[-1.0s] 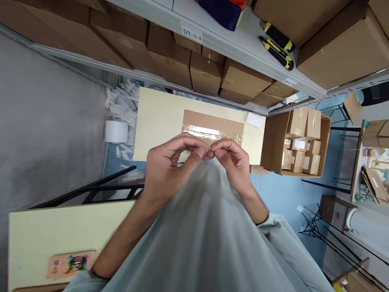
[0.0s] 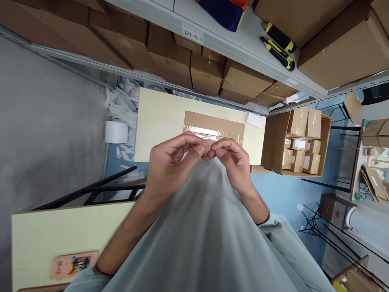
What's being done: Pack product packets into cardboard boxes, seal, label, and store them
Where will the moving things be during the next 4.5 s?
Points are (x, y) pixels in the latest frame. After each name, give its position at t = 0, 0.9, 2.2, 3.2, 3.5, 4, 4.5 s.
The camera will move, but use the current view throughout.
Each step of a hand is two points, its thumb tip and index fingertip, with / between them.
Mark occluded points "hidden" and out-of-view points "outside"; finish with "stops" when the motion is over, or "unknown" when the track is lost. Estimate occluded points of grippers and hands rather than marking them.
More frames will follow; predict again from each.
taped cardboard box: (215, 130) (215, 130) (238, 154) (268, 182) (240, 152) (221, 131) (225, 136)
left hand: (211, 145)/(206, 151) (187, 131)/(185, 131) (217, 142)/(213, 133) (255, 173)/(245, 165) (213, 150)/(206, 152) (191, 138)/(183, 130) (201, 115)/(198, 120)
right hand: (216, 148)/(211, 150) (226, 146)/(223, 149) (261, 172)/(261, 165) (277, 197)/(278, 189) (254, 170)/(257, 162) (242, 152)/(240, 148) (253, 134)/(250, 126)

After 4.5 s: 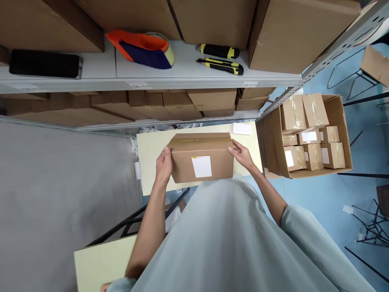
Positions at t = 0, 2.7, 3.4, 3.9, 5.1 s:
white shipping label: (242, 128) (241, 128) (230, 128) (227, 130) (180, 179)
left hand: (167, 146)/(175, 149) (240, 131)/(235, 129) (227, 121)/(224, 120) unknown
right hand: (229, 147)/(230, 138) (249, 129)/(247, 129) (240, 132)/(237, 124) (237, 133)/(233, 123) (179, 177)/(190, 179)

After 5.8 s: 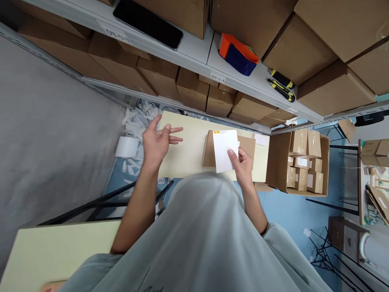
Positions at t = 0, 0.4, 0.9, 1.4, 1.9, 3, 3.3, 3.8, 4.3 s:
white shipping label: (226, 150) (245, 146) (256, 147) (242, 152) (230, 154) (224, 160) (215, 154) (232, 160) (243, 166)
left hand: (173, 123)/(161, 114) (225, 156)/(223, 146) (249, 166)/(245, 166) (243, 163)/(241, 165) (229, 164)/(229, 167) unknown
right hand: (229, 150)/(228, 156) (250, 146)/(243, 149) (262, 147)/(253, 151) (245, 149)/(245, 149) (230, 164)/(229, 165) (228, 170)/(227, 173) (215, 174)/(212, 175) (235, 172)/(232, 173) (250, 166)/(248, 169)

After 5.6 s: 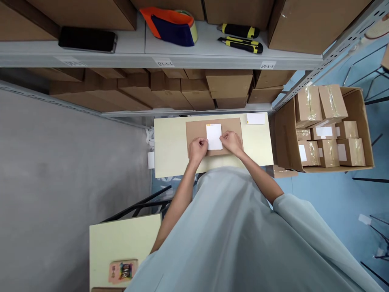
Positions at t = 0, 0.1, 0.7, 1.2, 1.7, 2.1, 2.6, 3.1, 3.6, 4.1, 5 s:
left hand: (206, 141)/(207, 144) (206, 140)/(207, 144) (207, 139)/(207, 144) (207, 140)/(207, 145) (207, 140)/(206, 145) (211, 146)/(206, 145) (210, 145)/(206, 145) (209, 144)/(205, 145) (208, 149)/(205, 143) (207, 131)/(205, 143) (194, 160)/(192, 150)
right hand: (222, 138)/(222, 139) (222, 137)/(221, 139) (222, 135)/(223, 138) (223, 136)/(222, 139) (216, 138)/(223, 139) (219, 150)/(221, 140) (218, 134)/(223, 135) (203, 129)/(219, 132) (220, 147)/(221, 139) (215, 135)/(221, 135) (233, 150)/(239, 146)

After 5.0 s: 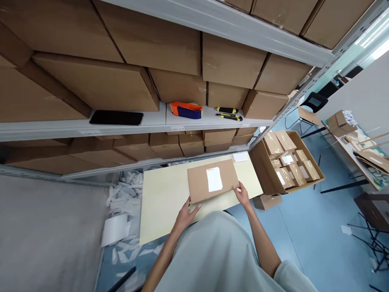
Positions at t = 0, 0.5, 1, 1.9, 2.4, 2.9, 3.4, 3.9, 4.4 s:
taped cardboard box: (213, 180) (228, 191) (276, 213) (321, 230) (296, 202) (280, 197) stops
white shipping label: (214, 179) (234, 173) (285, 202) (319, 221) (289, 195) hidden hidden hidden hidden
left hand: (199, 203)/(193, 195) (209, 189)/(204, 176) (261, 201)/(259, 187) (307, 224)/(300, 221) (286, 208)/(285, 206) (270, 196)/(269, 198) unknown
right hand: (234, 185)/(235, 181) (256, 197)/(261, 190) (299, 246)/(300, 240) (341, 242)/(346, 246) (304, 198)/(303, 196) (284, 193)/(284, 191) (294, 206)/(292, 203) (293, 203)/(288, 200) (262, 220)/(255, 215)

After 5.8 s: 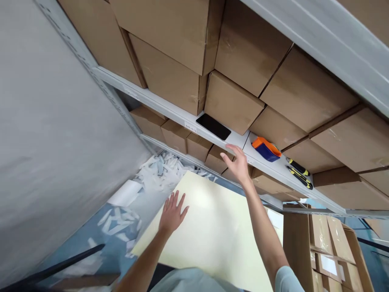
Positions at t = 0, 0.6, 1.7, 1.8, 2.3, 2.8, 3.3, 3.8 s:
right hand: (221, 153)/(223, 147) (208, 133)/(218, 120) (210, 134)/(218, 117) (211, 132)/(221, 118) (211, 134)/(215, 121) (207, 134)/(216, 118) (208, 134)/(216, 118) (219, 133)/(221, 119)

